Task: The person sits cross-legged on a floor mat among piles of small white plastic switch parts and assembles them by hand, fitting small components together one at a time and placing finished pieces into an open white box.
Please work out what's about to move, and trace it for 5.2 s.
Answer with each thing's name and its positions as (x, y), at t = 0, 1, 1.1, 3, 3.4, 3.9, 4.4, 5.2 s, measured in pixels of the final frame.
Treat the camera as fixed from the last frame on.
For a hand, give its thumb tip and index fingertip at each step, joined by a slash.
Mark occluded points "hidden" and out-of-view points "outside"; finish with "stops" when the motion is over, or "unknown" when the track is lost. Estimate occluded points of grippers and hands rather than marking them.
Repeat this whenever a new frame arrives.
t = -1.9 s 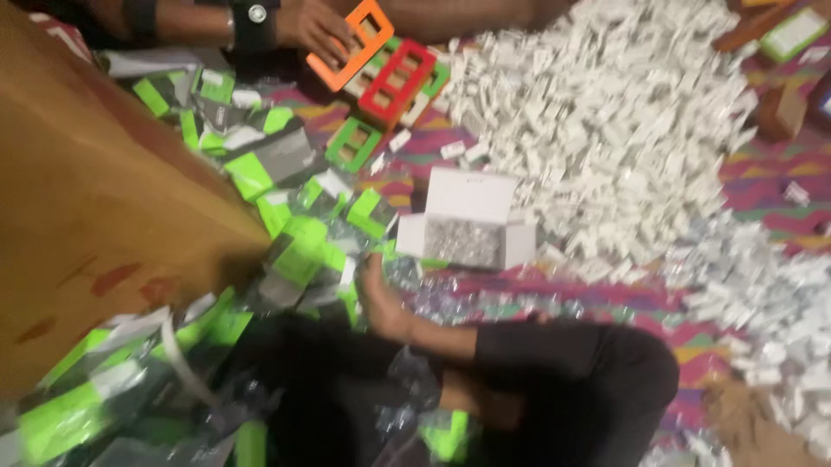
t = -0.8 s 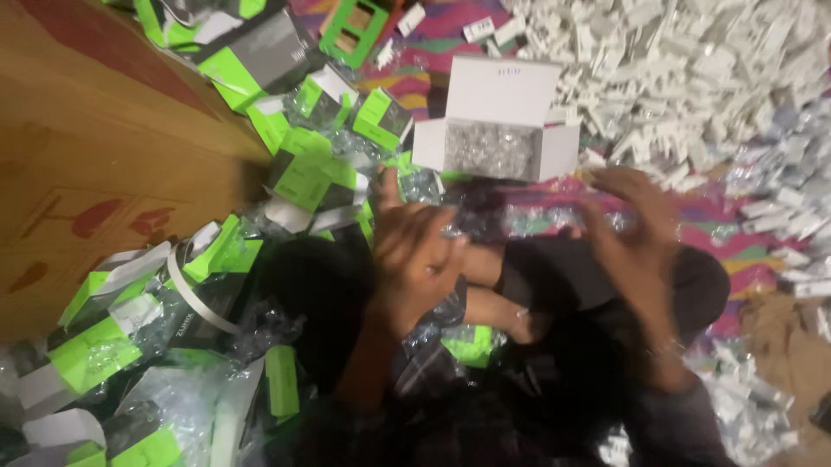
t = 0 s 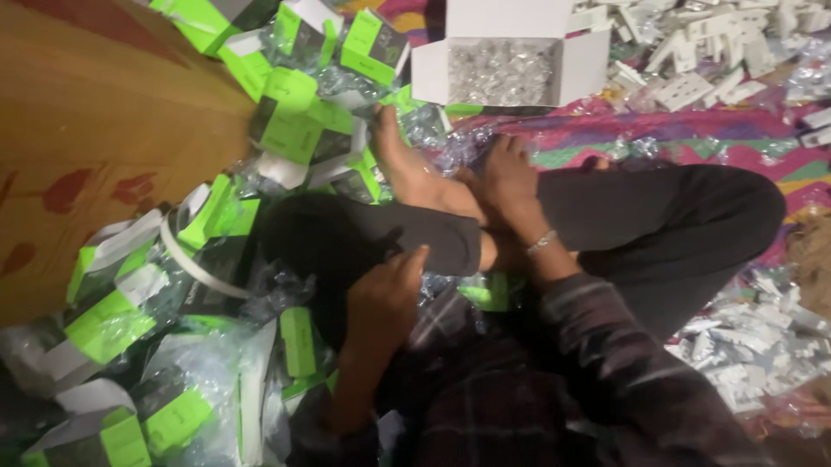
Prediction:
thin metal screwdriver: hidden hidden hidden hidden (600, 149) hidden hidden (645, 210)
left hand: (418, 280)/(422, 252) (423, 290)/(424, 248) (431, 288)/(434, 247) (506, 51)/(506, 43) (459, 106)/(455, 100) (487, 111)/(483, 102) (564, 158)/(561, 151) (613, 184)/(613, 183)
right hand: (465, 173)/(495, 148) (695, 323)/(715, 316) (665, 309)/(685, 300) (788, 406)/(803, 408) (594, 174)/(610, 153) (757, 222)/(768, 212) (769, 223)/(743, 230) (665, 208)/(665, 206)

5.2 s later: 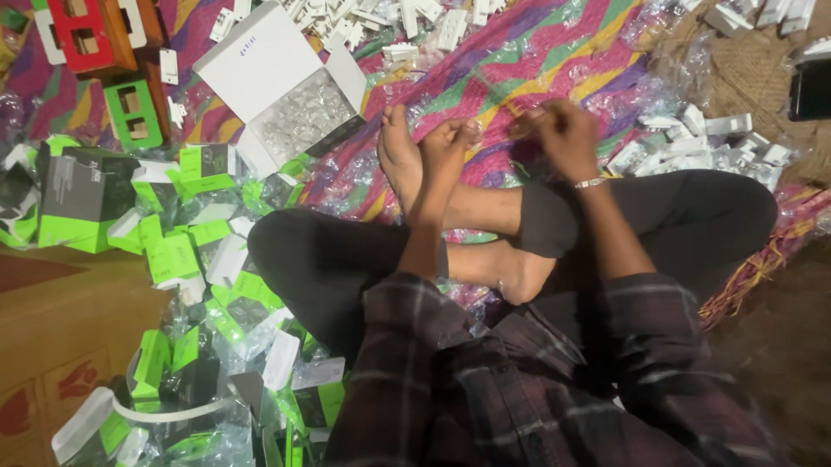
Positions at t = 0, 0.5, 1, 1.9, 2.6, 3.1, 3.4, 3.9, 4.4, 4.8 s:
thin metal screwdriver: (522, 114) (506, 117) (492, 126) hidden (494, 111) (489, 107) (496, 104) (502, 94) (529, 93) (528, 92)
small metal switch terminal: (473, 127) (492, 135) (494, 138) (477, 135) (483, 128) (477, 119) (486, 119) (491, 121) (479, 119) (469, 117)
left hand: (477, 114)/(480, 113) (492, 130)/(499, 116) (497, 129)/(502, 126) (477, 116)/(477, 111) (489, 120)/(485, 113) (482, 111)/(490, 109) (483, 118)/(481, 120) (494, 123)/(496, 126) (479, 111)/(474, 116) (472, 110)/(470, 106)
right hand: (534, 101)/(537, 99) (491, 127)/(491, 132) (486, 136)/(490, 140) (493, 142)/(488, 133) (478, 125)/(476, 122) (476, 106)/(476, 112) (482, 104)/(483, 111) (505, 92)/(507, 89) (512, 82)/(509, 86) (516, 84)/(509, 90)

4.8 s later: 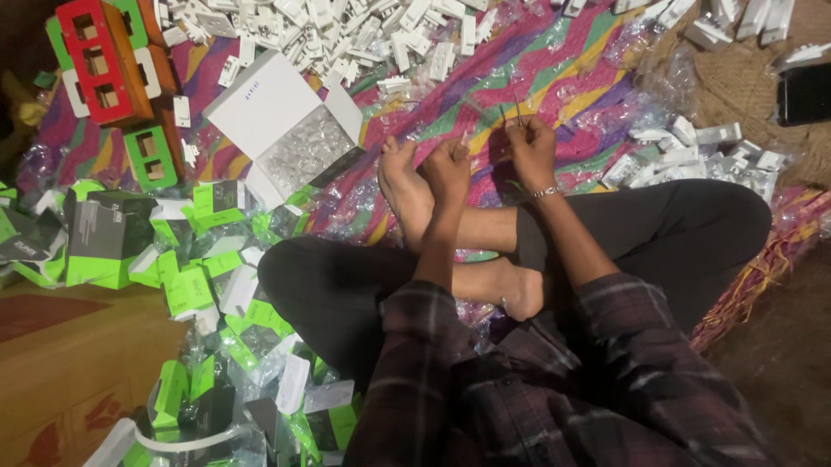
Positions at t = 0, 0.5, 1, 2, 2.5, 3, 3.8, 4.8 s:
thin metal screwdriver: (518, 117) (513, 118) (462, 153) hidden hidden (530, 100) hidden hidden
left hand: (466, 136)/(464, 132) (454, 129)/(452, 119) (436, 181)/(437, 178) (204, 316)/(203, 310) (258, 293)/(258, 289) (256, 292)/(252, 284) (315, 139)/(301, 125) (299, 118)/(294, 114)
right hand: (506, 110)/(500, 116) (500, 113)/(496, 119) (463, 158)/(471, 152) (425, 164)/(435, 157) (456, 140)/(468, 135) (501, 102)/(500, 108) (680, 190)/(683, 189) (465, 169)/(472, 161)

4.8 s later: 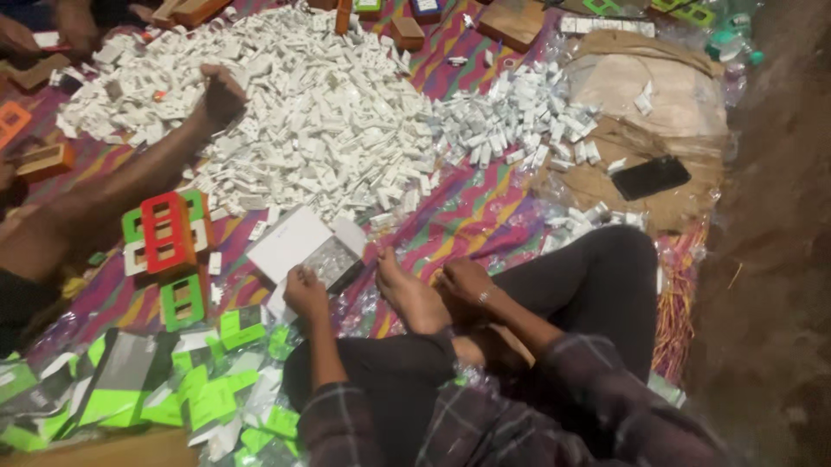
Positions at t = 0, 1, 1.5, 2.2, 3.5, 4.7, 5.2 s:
thin metal screwdriver: hidden hidden hidden (455, 250) (463, 251) (451, 274) (453, 253)
small metal switch terminal: hidden hidden hidden (438, 266) (455, 264) (446, 273) (450, 264)
left hand: (306, 264)/(302, 263) (312, 258)/(308, 249) (329, 257)/(322, 251) (440, 257)/(436, 255) (456, 262)/(458, 259) (439, 263)/(439, 261) (455, 259)/(445, 244)
right hand: (438, 279)/(442, 275) (487, 339)/(512, 335) (461, 348)/(479, 347) (442, 260)/(442, 264) (452, 256)/(457, 263) (459, 280)/(450, 275) (448, 259)/(447, 260)

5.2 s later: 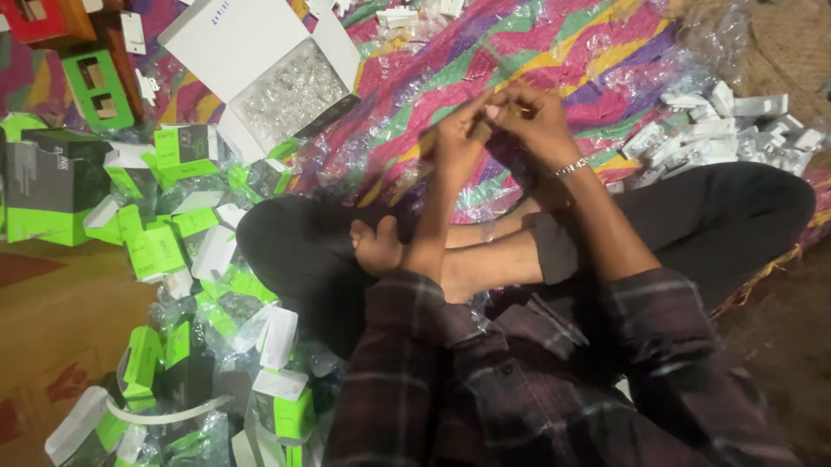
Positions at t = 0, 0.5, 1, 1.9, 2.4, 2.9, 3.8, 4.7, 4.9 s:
thin metal screwdriver: (500, 96) (477, 95) (507, 68) (512, 63) (509, 65) (503, 62) (504, 63) stops
small metal switch terminal: (490, 110) (482, 105) (484, 88) (481, 84) (477, 85) (483, 83) (480, 80) (483, 81) hidden
left hand: (500, 103)/(495, 72) (488, 84)/(493, 87) (481, 91)/(480, 97) (467, 82)/(472, 79) (463, 78)/(468, 77) (473, 76)/(466, 81) (468, 73)/(463, 75) (474, 63)/(474, 63) (460, 53)/(459, 59)
right hand: (489, 106)/(488, 104) (474, 82)/(481, 91) (482, 65)/(482, 83) (485, 72)/(484, 72) (483, 75)/(488, 82) (495, 78)/(493, 74) (496, 70)/(498, 65) (488, 80)/(495, 82) (486, 76)/(495, 55)

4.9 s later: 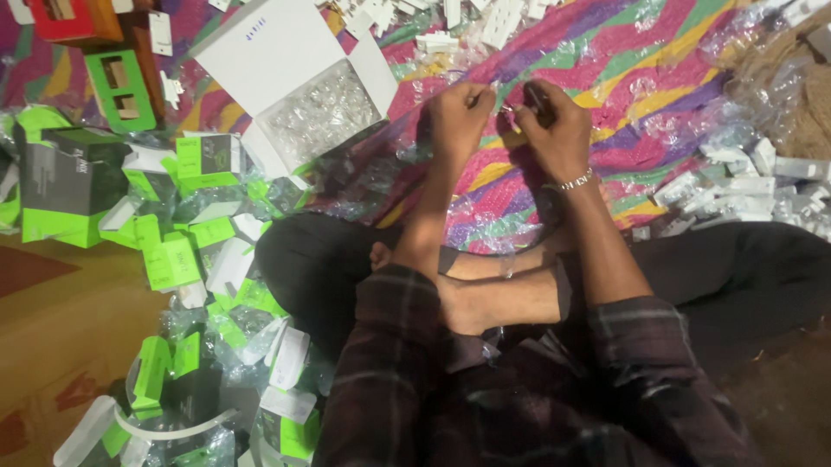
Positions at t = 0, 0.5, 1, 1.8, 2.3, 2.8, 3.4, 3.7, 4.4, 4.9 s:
thin metal screwdriver: (536, 99) (534, 94) (538, 94) hidden hidden hidden (514, 119) hidden hidden hidden
left hand: (497, 80)/(494, 84) (360, 27)/(340, 2) (334, 108)/(333, 99) (498, 120)/(507, 117) unknown
right hand: (520, 105)/(531, 84) (521, 99)/(520, 91) (521, 97)/(521, 95) (513, 112)/(512, 124) (511, 132)/(513, 133) (503, 133)/(504, 130) (515, 126)/(507, 119) (594, 78)/(594, 101) (510, 130)/(518, 112) (522, 99)/(523, 104)

